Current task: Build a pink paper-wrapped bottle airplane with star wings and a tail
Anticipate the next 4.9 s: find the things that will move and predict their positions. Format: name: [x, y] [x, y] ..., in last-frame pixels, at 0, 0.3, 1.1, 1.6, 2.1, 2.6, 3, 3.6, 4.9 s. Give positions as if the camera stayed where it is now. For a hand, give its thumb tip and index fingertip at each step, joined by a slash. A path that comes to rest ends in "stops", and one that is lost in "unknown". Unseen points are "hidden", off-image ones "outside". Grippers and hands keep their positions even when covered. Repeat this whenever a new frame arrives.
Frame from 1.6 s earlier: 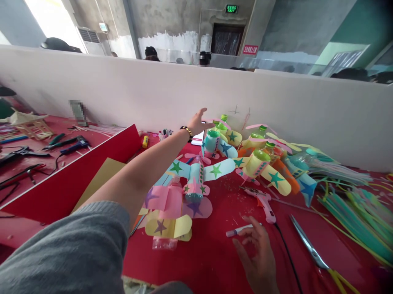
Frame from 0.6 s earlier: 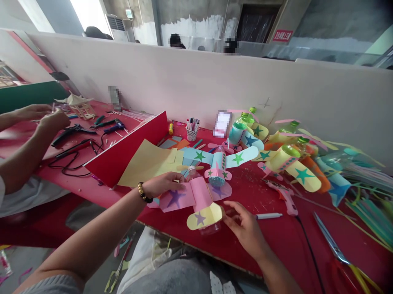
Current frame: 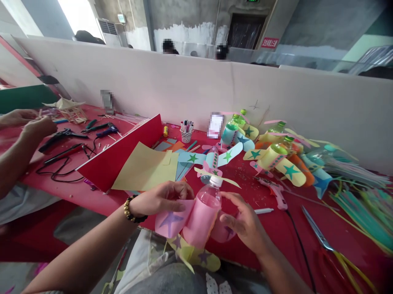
pink paper airplane body with purple star wings: [200, 222] [229, 218] [262, 114] [250, 132] [252, 132] [253, 132] [253, 132] hidden hidden
clear plastic bottle with yellow propeller: [204, 212] [236, 209] [267, 108] [252, 128] [254, 129] [255, 128] [254, 129] hidden hidden
blue bottle airplane with green stars: [211, 162] [211, 162] [211, 162] [211, 162] [211, 162] [211, 162] [211, 162] [218, 170] [220, 173]
left hand: [189, 208]/[178, 206] [214, 195]/[211, 195] [214, 183]/[219, 174] [213, 181]/[219, 174] [212, 181]/[219, 175] [211, 181]/[219, 175] [211, 181]/[218, 176] [214, 193]/[222, 189] [219, 192]/[220, 192]
right hand: [220, 215]/[220, 194] [245, 211]/[240, 188] [263, 107]/[276, 104] [249, 130]/[255, 129] [248, 125]/[255, 126] [251, 126]/[257, 124] [250, 125]/[258, 125] [228, 153]/[235, 157] [239, 160]/[237, 158]

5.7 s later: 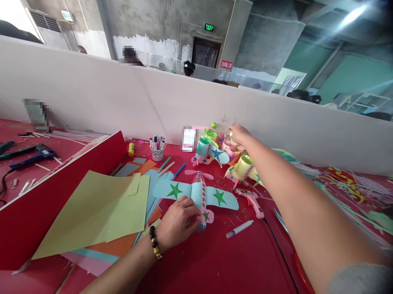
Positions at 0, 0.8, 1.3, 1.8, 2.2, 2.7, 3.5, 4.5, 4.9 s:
blue bottle airplane with green stars: [198, 194] [198, 194] [203, 201] [209, 189] [220, 165] stops
orange bottle airplane: [265, 170] [265, 170] [265, 170] [265, 170] [265, 170] [265, 170] [265, 170] [300, 129] [293, 128]
left hand: [200, 220]/[203, 218] [200, 221]/[204, 217] [203, 232]/[202, 231] [205, 232]/[209, 219] [203, 225]/[208, 215] [202, 224]/[206, 215] stops
right hand: [227, 136]/[228, 131] [231, 167]/[228, 163] [206, 185]/[207, 190] [211, 171]/[215, 168] [222, 156]/[228, 148] [229, 159]/[231, 155] [258, 143]/[260, 142] [310, 104]/[315, 104] [304, 105]/[310, 104]

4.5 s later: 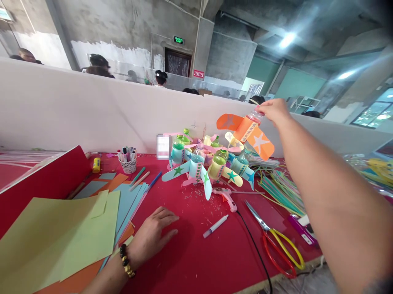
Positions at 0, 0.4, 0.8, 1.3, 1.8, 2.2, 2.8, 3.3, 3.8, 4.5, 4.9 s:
orange bottle airplane: [247, 130] [244, 129] [233, 145] [231, 159] [231, 163] stops
yellow bottle airplane with red stars: [214, 144] [214, 144] [214, 144] [214, 144] [214, 144] [216, 142] [234, 124] [238, 129] [228, 135] [218, 141] [213, 147]
right hand: [255, 109]/[259, 109] [252, 110]/[257, 109] [237, 131]/[239, 131] [230, 146]/[232, 146] [214, 137]/[215, 133] [221, 131]/[222, 127] [246, 106]/[248, 104] [243, 103]/[248, 106] unknown

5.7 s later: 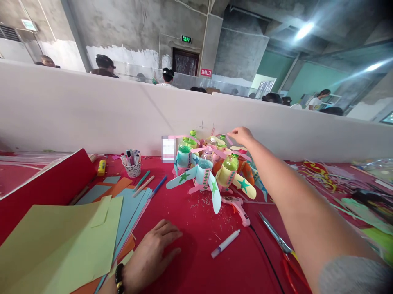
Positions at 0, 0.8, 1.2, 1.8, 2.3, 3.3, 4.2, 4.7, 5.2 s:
pink paper airplane body with purple star wings: [208, 156] [208, 156] [208, 156] [208, 156] [208, 156] [208, 156] [208, 156] [208, 156] [210, 139]
clear plastic bottle with yellow propeller: hidden hidden hidden hidden hidden hidden hidden [213, 152] [215, 137]
yellow bottle airplane with green stars: [227, 172] [229, 173] [233, 171] [241, 175] [228, 169] [228, 171] stops
right hand: [227, 134]/[231, 136] [240, 150]/[242, 151] [251, 145]/[254, 148] [257, 145]/[259, 147] [229, 150]/[232, 149] [231, 155]/[229, 153] [219, 137]/[221, 135] [200, 138]/[203, 135] [218, 130]/[220, 126]

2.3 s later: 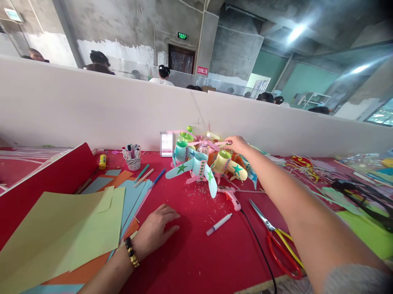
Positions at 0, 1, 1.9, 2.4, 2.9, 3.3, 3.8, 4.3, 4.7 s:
pink paper airplane body with purple star wings: [204, 149] [204, 149] [204, 149] [204, 149] [206, 134] [216, 126] [229, 116] [235, 199] [213, 251]
clear plastic bottle with yellow propeller: hidden hidden hidden [208, 146] [210, 132] [222, 124] [238, 114] [242, 188] [219, 234]
left hand: [177, 225]/[182, 219] [177, 226]/[183, 219] [178, 227]/[183, 220] [178, 227]/[182, 220] [177, 228]/[183, 221] [176, 228]/[182, 221] [177, 227]/[183, 219] [178, 218]/[182, 200] [184, 221]/[184, 221]
right hand: [223, 144]/[225, 143] [224, 148]/[223, 147] [213, 132]/[215, 130] [196, 134]/[199, 131] [213, 126]/[215, 122] [228, 110]/[230, 111] [254, 100]/[255, 97] [255, 164]/[249, 154] [227, 202]/[222, 192]

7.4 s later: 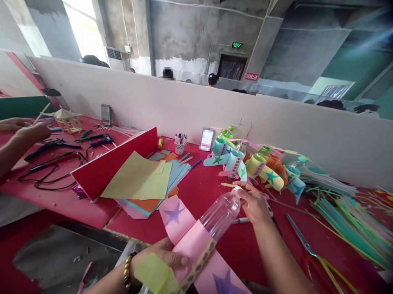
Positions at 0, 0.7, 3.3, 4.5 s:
clear plastic bottle with yellow propeller: [218, 218] [220, 220] [208, 192] [206, 192]
left hand: [186, 266]/[199, 246] [177, 275]/[175, 281] [159, 235]/[172, 218] [207, 200]/[215, 183]
right hand: [238, 190]/[236, 184] [245, 191]/[243, 184] [235, 195]/[237, 182] [233, 199]/[232, 196]

